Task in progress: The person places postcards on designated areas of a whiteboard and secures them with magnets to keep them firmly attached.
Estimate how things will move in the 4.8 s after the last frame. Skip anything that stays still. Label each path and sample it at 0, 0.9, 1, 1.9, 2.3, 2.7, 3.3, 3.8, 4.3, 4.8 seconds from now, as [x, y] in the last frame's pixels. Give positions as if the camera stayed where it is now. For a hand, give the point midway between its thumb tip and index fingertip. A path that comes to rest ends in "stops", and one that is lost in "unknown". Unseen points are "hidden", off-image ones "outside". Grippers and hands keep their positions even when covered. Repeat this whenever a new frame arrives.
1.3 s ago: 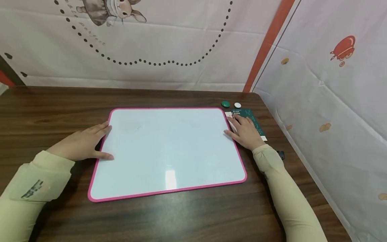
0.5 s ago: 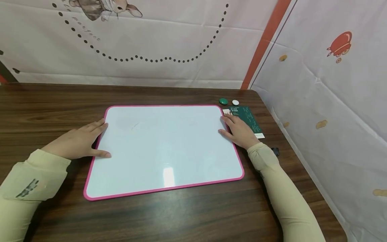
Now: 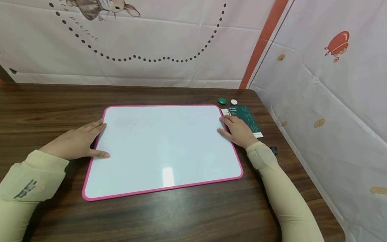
right hand: [217, 125] [217, 125] [217, 125] [218, 124] [218, 123] [222, 120] [224, 119] [228, 116] [234, 114] [236, 114]

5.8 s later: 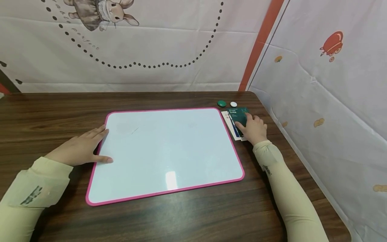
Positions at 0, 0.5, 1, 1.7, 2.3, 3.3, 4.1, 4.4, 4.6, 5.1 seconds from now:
dark green postcard: [244, 120] [244, 120] [244, 121] [243, 121] [243, 121] [239, 120] [231, 120] [226, 122] [226, 123] [222, 125]
right hand: [240, 118] [239, 119] [239, 120] [240, 122] [241, 122] [237, 121] [229, 121] [226, 123] [225, 124] [222, 126]

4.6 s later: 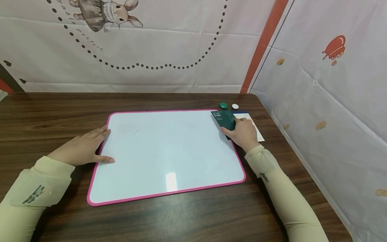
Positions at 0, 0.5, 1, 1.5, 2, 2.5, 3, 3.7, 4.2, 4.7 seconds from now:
dark green postcard: [227, 124] [224, 127] [222, 128] [218, 128] [214, 129] [212, 130] stops
right hand: [227, 125] [223, 128] [221, 130] [216, 130] [211, 132] [210, 132] [208, 133] [206, 132] stops

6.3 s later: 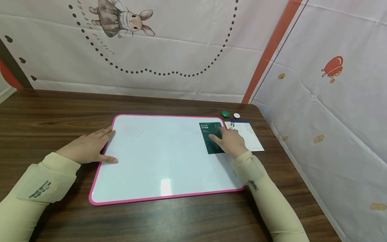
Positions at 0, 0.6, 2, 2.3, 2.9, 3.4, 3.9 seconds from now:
right hand: [213, 133] [215, 131] [219, 130] [219, 130] [221, 128] [224, 127] [226, 125]

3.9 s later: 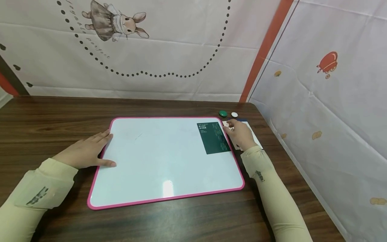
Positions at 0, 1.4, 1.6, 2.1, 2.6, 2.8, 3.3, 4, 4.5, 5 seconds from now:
right hand: [223, 125] [231, 118] [232, 117] [233, 115] [234, 113] [234, 112] [232, 114] stops

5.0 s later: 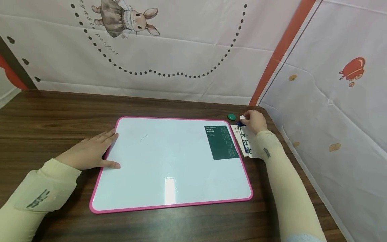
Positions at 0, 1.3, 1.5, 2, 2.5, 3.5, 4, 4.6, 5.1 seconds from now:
white round magnet: [242, 118] [229, 122] [227, 124] [223, 124] [221, 125] [218, 125] stops
right hand: [241, 118] [227, 122] [224, 124] [221, 125] [219, 125] [216, 126] stops

